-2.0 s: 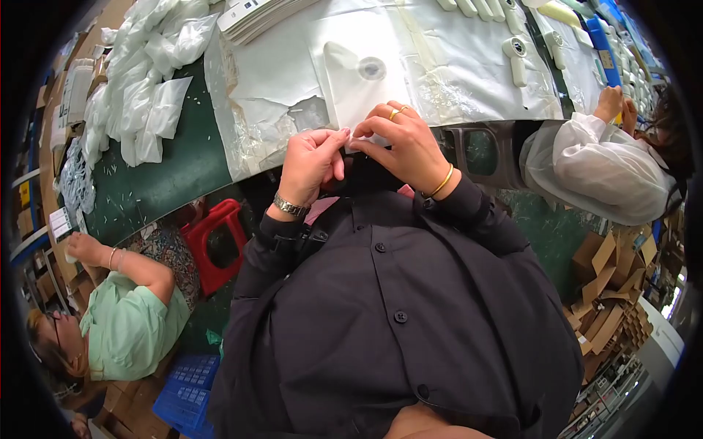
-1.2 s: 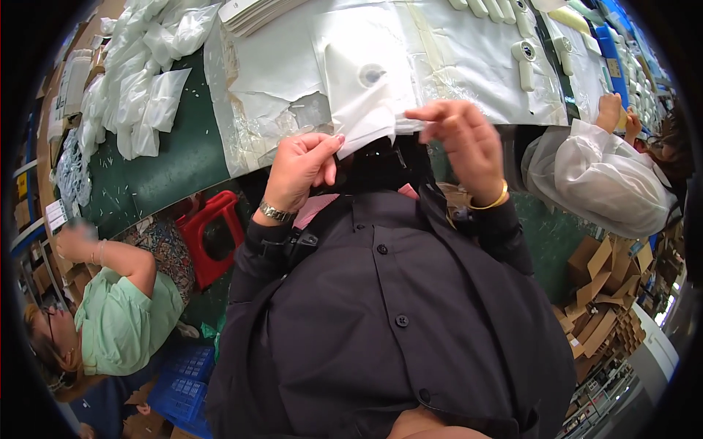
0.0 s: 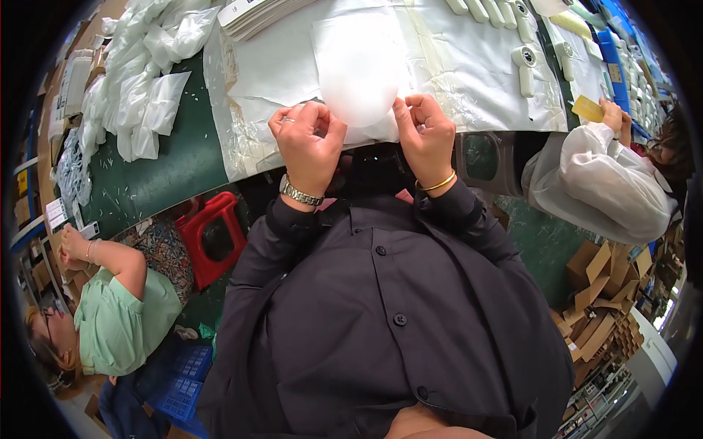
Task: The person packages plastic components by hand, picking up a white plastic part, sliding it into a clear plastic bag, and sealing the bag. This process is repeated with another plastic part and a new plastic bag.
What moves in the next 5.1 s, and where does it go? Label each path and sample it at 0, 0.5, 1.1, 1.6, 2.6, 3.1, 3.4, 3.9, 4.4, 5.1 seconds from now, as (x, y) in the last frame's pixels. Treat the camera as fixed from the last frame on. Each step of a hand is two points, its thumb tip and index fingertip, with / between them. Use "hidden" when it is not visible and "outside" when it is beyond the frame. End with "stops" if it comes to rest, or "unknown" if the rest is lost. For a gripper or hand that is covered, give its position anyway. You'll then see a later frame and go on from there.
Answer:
white handheld fan in a translucent bag: (362, 101) (367, 114) (350, 109) hidden hidden hidden hidden hidden hidden hidden
white plastic handheld fan: (526, 68) (526, 68) (526, 68) (526, 68) (510, 63) (483, 77) (460, 91) (404, 128) (408, 135) (414, 157)
translucent plastic bag: hidden (362, 68) (362, 68) (362, 68) (362, 68) (362, 68) (362, 68) (374, 121) (378, 123) (373, 106)
left hand: (339, 116)/(333, 122) (350, 110)/(336, 99) (359, 130)/(344, 99) (179, 88)/(169, 67) (208, 93)/(201, 73) (367, 132)/(364, 111) (371, 127)/(366, 102) (360, 115)/(353, 108) (362, 113)/(355, 106) (359, 104)/(349, 100)
right hand: (393, 102)/(400, 109) (404, 107)/(411, 100) (429, 109)/(429, 96) (446, 117)/(446, 107) (513, 72)/(521, 58) (460, 81)/(465, 64) (463, 84)/(472, 67) (405, 133)/(427, 116) (409, 139)/(430, 124) (406, 148)/(429, 137)

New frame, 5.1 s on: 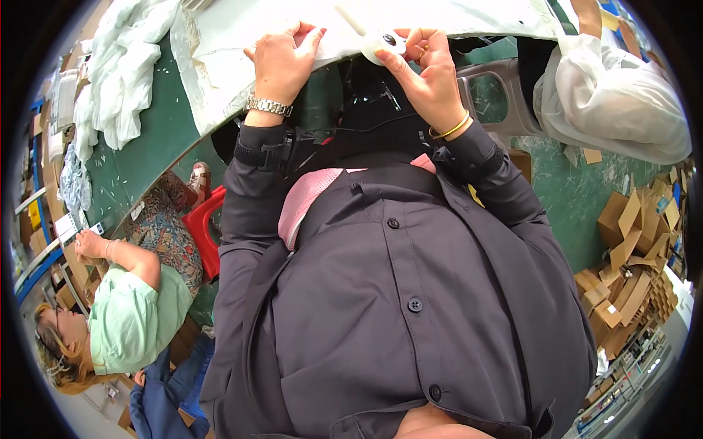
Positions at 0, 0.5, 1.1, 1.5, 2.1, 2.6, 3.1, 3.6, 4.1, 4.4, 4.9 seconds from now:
white plastic handheld fan: (373, 40) (364, 48) (352, 43) (355, 40) (340, 36) (328, 29) (325, 7) outside (328, 1) stops
left hand: (324, 34)/(315, 36) (319, 24)/(308, 24) (342, 32)/(330, 17) (322, 43)/(315, 40) (319, 51)/(341, 56) (322, 50)/(339, 61) (334, 57)/(334, 67) (329, 64)/(332, 75) stops
right hand: (378, 55)/(403, 41) (365, 66)/(395, 50) (339, 63)/(365, 25) (338, 56)/(355, 25) (336, 45)/(348, 16) (333, 39)/(332, 9) (374, 30)/(370, 6) (396, 51)/(393, 42) (403, 48)/(407, 43) (347, 73)/(352, 64) (338, 79)/(344, 68)

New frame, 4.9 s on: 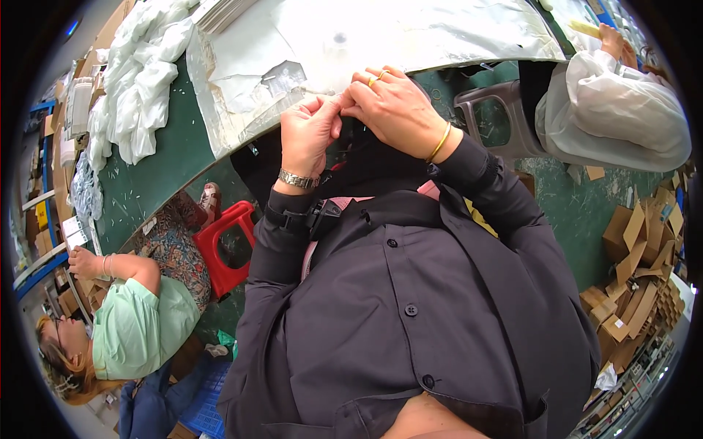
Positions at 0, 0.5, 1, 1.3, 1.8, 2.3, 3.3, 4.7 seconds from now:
white plastic handheld fan: (337, 36) (331, 47) (329, 47) (329, 47) (329, 46) (345, 71) (340, 42) hidden
translucent plastic bag: (338, 55) (341, 75) (340, 75) (338, 72) (339, 65) (347, 72) (339, 42) (139, 179)
left hand: (339, 92)/(344, 106) (304, 114)/(306, 123) (254, 149)/(241, 143) (305, 103)/(300, 83) (315, 90)/(320, 81) (324, 65)/(316, 74) (336, 51)/(297, 34) (288, 138)/(284, 130)
right hand: (349, 109)/(354, 98) (482, 62)/(467, 64) (405, 94)/(397, 72) (381, 90)/(358, 77) (380, 86)/(365, 78) (373, 56)/(381, 68) (401, 32)/(405, 47) outside

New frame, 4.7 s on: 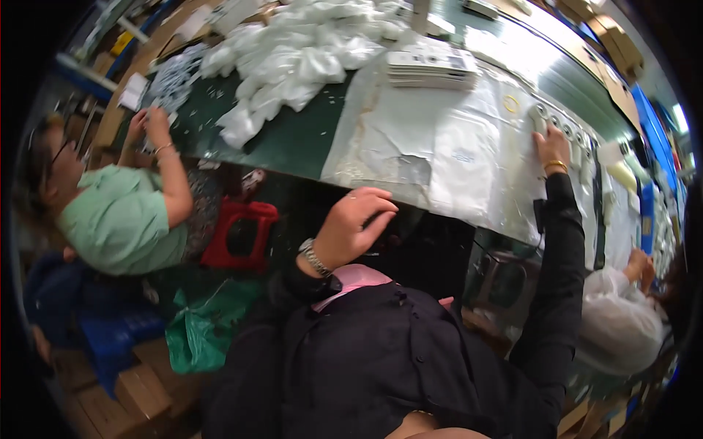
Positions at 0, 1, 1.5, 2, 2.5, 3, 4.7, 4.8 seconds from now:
white plastic handheld fan: (539, 119) (453, 222) (483, 216) (470, 210) (462, 228) (459, 217) (462, 177) (462, 178)
translucent plastic bag: (464, 165) (464, 165) (464, 165) (457, 177) (461, 176) (463, 192) (455, 202) (454, 203)
left hand: (389, 216)/(391, 209) (448, 206)/(462, 192) (429, 190)/(429, 184) (445, 191)/(442, 186) (450, 189)/(447, 186) (455, 193)/(456, 174) (421, 207)/(418, 220) (422, 205)/(419, 219)
right hand: (535, 132)/(545, 131) (436, 252)/(457, 223) (470, 236)/(490, 214) (459, 233)/(476, 210) (453, 254)/(468, 220) (445, 232)/(464, 201) (470, 236)/(474, 231) (468, 234)/(472, 230)

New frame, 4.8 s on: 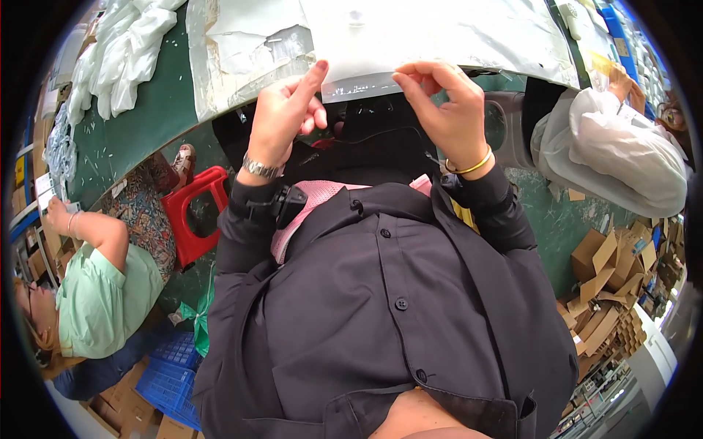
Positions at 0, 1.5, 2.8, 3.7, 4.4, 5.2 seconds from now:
white plastic handheld fan: (354, 20) hidden (341, 49) (326, 39) (240, 17) hidden
translucent plastic bag: (357, 50) (347, 53) (341, 46) (326, 39) (239, 17) (115, 137)
left hand: (324, 76)/(331, 93) (310, 88)/(316, 103) (313, 44)/(304, 59) (290, 33)/(270, 25) (239, 42)/(228, 37) (154, 92)/(137, 104)
right hand: (399, 80)/(402, 73) (460, 70)/(454, 65) (365, 31)/(381, 46) (370, 28)/(376, 26) (370, 25)/(383, 31) (386, 26)/(391, 32)

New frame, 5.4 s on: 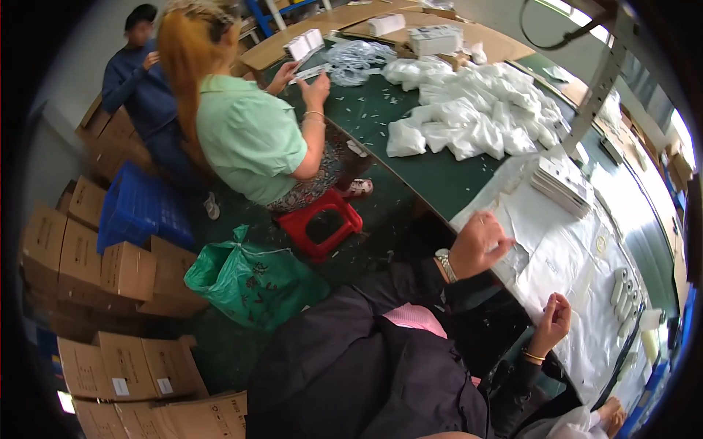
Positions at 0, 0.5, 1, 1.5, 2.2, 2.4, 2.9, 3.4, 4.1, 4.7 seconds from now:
white plastic handheld fan: (618, 283) (618, 283) (617, 269) (581, 305) (576, 314) (574, 318) (547, 301) (528, 316) (532, 297) (531, 295)
white plastic handheld fan: (626, 294) (626, 294) (626, 279) (596, 296) stops
translucent plastic bag: (555, 269) (555, 269) (555, 269) (555, 269) (555, 269) (555, 269) (548, 266) (549, 270) (549, 273) (537, 274)
left hand: (505, 237)/(501, 235) (505, 258)/(500, 262) (497, 249)/(493, 251) (505, 254)/(498, 257) (510, 263)/(509, 259) (521, 280)/(526, 272) (525, 282)/(527, 276) (529, 275)/(531, 273) (528, 279)/(535, 272) (512, 293)/(509, 296)
right hand: (555, 298)/(554, 298) (600, 302)/(602, 307) (608, 280)/(616, 288) (584, 324)/(593, 312) (561, 311)/(579, 307) (557, 318)/(575, 310) (523, 313)/(546, 295) (505, 333)/(520, 309) (514, 309)/(539, 284) (517, 308)/(538, 287)

